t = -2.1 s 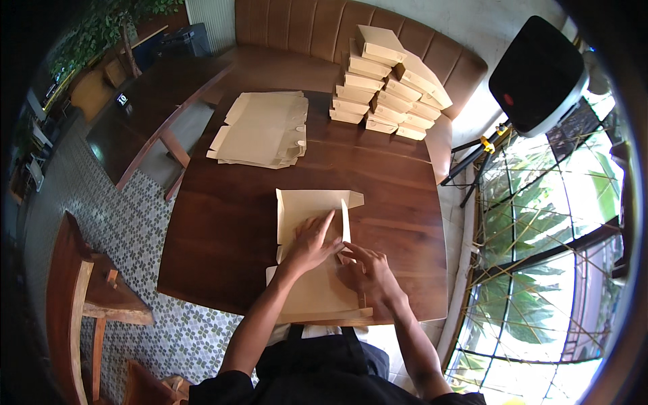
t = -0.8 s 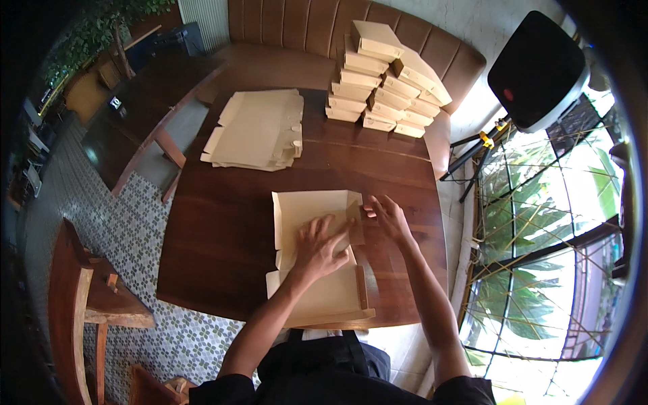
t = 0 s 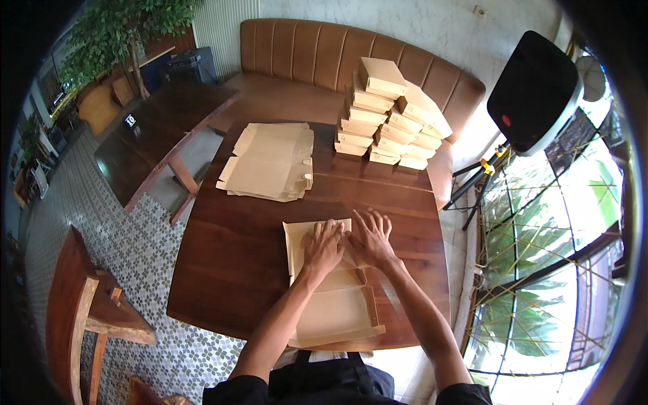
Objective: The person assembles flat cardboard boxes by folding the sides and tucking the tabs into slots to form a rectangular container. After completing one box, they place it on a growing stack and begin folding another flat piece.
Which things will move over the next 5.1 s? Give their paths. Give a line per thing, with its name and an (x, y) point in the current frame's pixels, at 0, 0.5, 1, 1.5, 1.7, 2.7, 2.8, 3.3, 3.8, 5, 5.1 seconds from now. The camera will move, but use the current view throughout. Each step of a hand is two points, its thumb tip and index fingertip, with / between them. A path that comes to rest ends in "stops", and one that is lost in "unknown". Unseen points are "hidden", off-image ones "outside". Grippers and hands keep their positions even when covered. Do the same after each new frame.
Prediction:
brown cardboard box being folded: (328, 280) (327, 284) (337, 268) (337, 286) (343, 297) (347, 280) (345, 280) (349, 271) (356, 260) stops
left hand: (341, 247)/(341, 223) (334, 243)/(331, 222) (312, 240)/(303, 214) (303, 241)/(294, 236) (309, 262)/(301, 256) (297, 309)/(291, 307) (296, 303)/(289, 300) (302, 292)/(301, 290) (308, 298)/(309, 302) (314, 297)/(314, 301) (314, 296)/(314, 300)
right hand: (345, 238)/(350, 219) (343, 238)/(351, 219) (383, 270)/(392, 250) (386, 259)/(382, 254) (378, 249)/(373, 246) (390, 275)/(402, 256) (395, 276)/(403, 262) (356, 325)/(362, 312) (331, 306)/(333, 303) (323, 310)/(324, 300) (323, 310)/(324, 302)

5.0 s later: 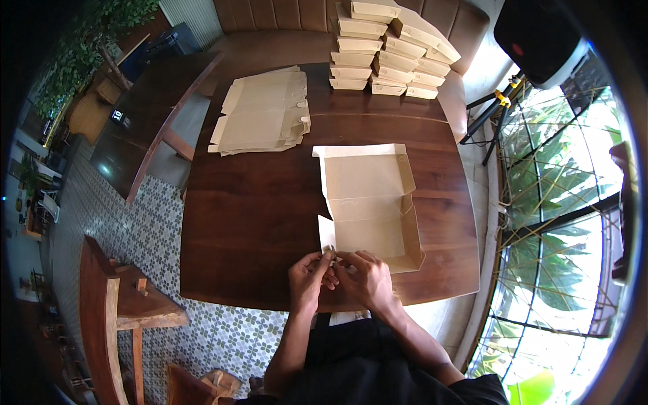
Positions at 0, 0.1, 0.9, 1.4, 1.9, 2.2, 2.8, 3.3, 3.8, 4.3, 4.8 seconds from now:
brown cardboard box being folded: (370, 208) (369, 207) (358, 202) (355, 204) (349, 206) (350, 209) (340, 213) (337, 211) (341, 199) (338, 199) (337, 196)
left hand: (328, 253)/(329, 256) (328, 252)/(328, 256) (332, 257)/(329, 264) (336, 259)/(329, 265) (325, 263)/(325, 271) (331, 270)/(330, 272) (340, 262)/(328, 258) (392, 265)/(384, 265) (374, 249)/(369, 254) (369, 245)/(364, 252) (372, 257)/(364, 253)
right hand: (339, 267)/(339, 255) (339, 267)/(338, 257) (340, 261)/(340, 259) (341, 262)/(339, 260) (333, 265)/(335, 263) (334, 269)/(335, 266) (404, 242)/(408, 235) (390, 239)/(390, 239) (382, 248)/(382, 240) (374, 249)/(380, 233) (373, 247)/(383, 234)

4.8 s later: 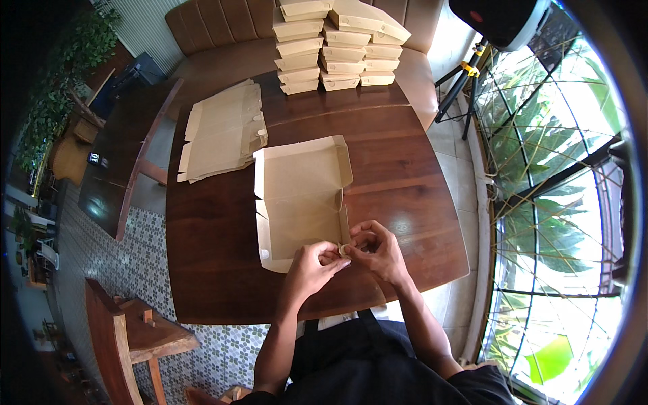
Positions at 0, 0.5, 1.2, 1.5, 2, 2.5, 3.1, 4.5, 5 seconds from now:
brown cardboard box being folded: (302, 204) (300, 200) (301, 206) (301, 205) (310, 202) (321, 209) (306, 249) (303, 253) (303, 242)
left hand: (346, 258)/(340, 255) (344, 255)/(337, 252) (339, 253)/(334, 251) (340, 251)/(334, 249) (329, 265)/(325, 258) (358, 259)/(347, 245) (338, 220)/(328, 245) (327, 215)/(326, 241) (344, 239)/(341, 241)
right hand: (346, 249)/(354, 234) (348, 250)/(354, 233) (346, 252)/(345, 244) (344, 253)/(344, 244) (363, 241)/(361, 232) (356, 234)/(361, 232) (361, 240)/(359, 231) (345, 247)/(352, 239) (355, 238)/(360, 231)

